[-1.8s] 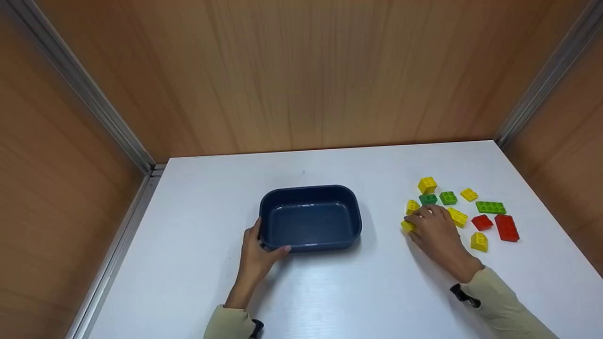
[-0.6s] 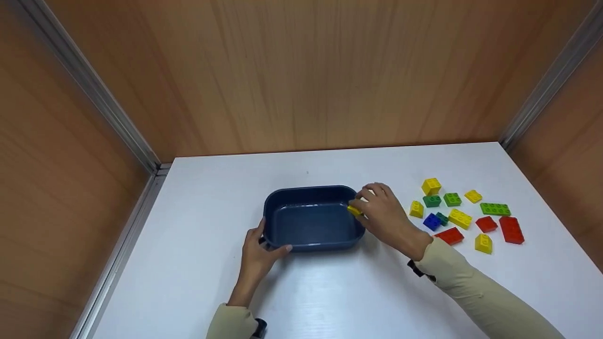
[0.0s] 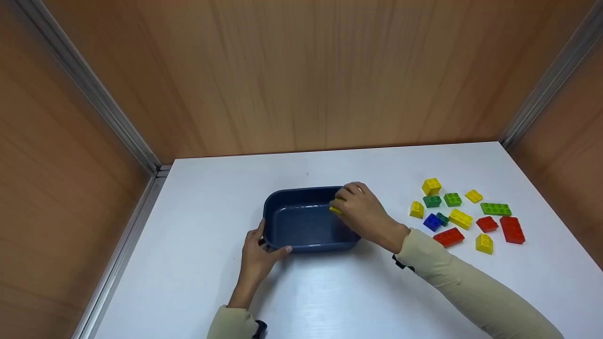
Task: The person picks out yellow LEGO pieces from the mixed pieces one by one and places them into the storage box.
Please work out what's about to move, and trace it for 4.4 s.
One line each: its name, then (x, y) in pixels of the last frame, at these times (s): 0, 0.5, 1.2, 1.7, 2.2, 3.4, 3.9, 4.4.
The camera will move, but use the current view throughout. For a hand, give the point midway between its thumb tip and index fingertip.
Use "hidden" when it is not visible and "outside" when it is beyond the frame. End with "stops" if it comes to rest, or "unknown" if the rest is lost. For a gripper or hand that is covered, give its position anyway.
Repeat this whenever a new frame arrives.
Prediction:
small yellow LEGO brick: (336, 209) (319, 213) (304, 213) (299, 214) stops
right hand: (331, 211) (313, 214) (298, 214) (293, 215) (289, 217) (288, 215) (297, 211) (312, 210)

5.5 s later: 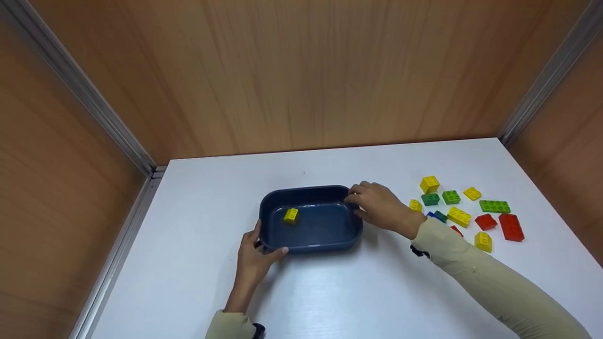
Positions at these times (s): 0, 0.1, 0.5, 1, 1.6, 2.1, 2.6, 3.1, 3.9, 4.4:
small yellow LEGO brick: (416, 205) (416, 205) (416, 205) (416, 205) (416, 205) (414, 208) (413, 208) (408, 205) (388, 199) (372, 197)
right hand: (346, 208) (350, 208) (372, 207) (394, 208) (408, 209) (409, 208) (410, 209) (403, 204) (382, 199) (367, 198)

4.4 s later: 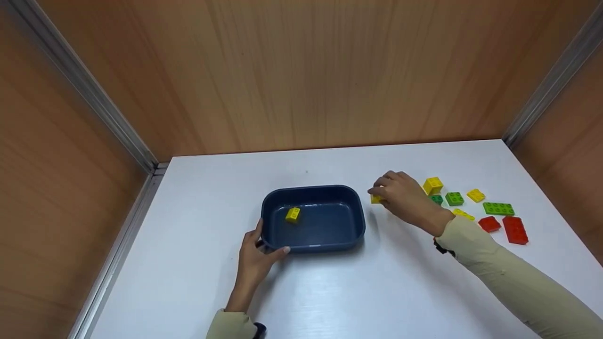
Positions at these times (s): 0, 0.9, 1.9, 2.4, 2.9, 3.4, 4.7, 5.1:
small yellow LEGO brick: (376, 198) (345, 199) (324, 206) (318, 208) (313, 209) stops
right hand: (370, 198) (338, 200) (316, 206) (310, 207) (306, 207) (301, 210) (313, 203) (322, 205)

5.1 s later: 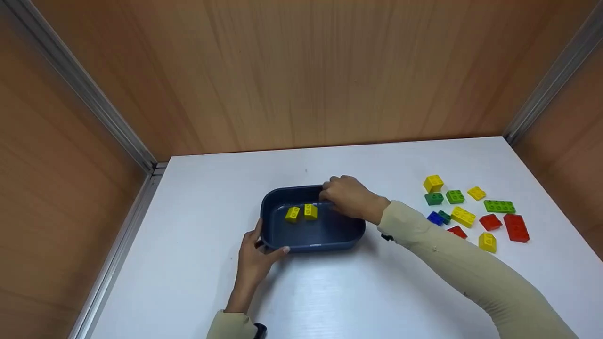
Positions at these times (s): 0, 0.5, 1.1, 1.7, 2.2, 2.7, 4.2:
right hand: (321, 204) (335, 206) (357, 204) (384, 200) (402, 193) (414, 191) (427, 183)

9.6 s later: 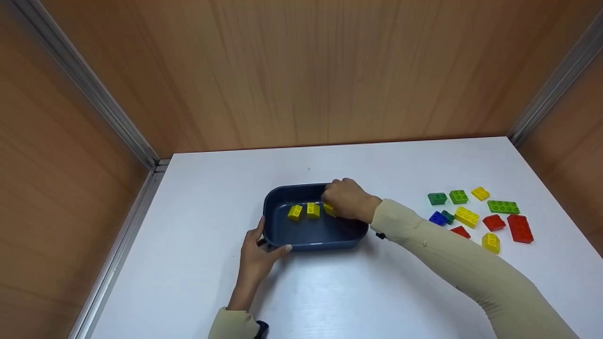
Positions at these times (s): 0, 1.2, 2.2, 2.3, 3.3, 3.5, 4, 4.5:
right hand: (323, 206) (326, 205) (352, 197) (357, 196) (398, 199) (408, 202) (429, 207) (449, 215)

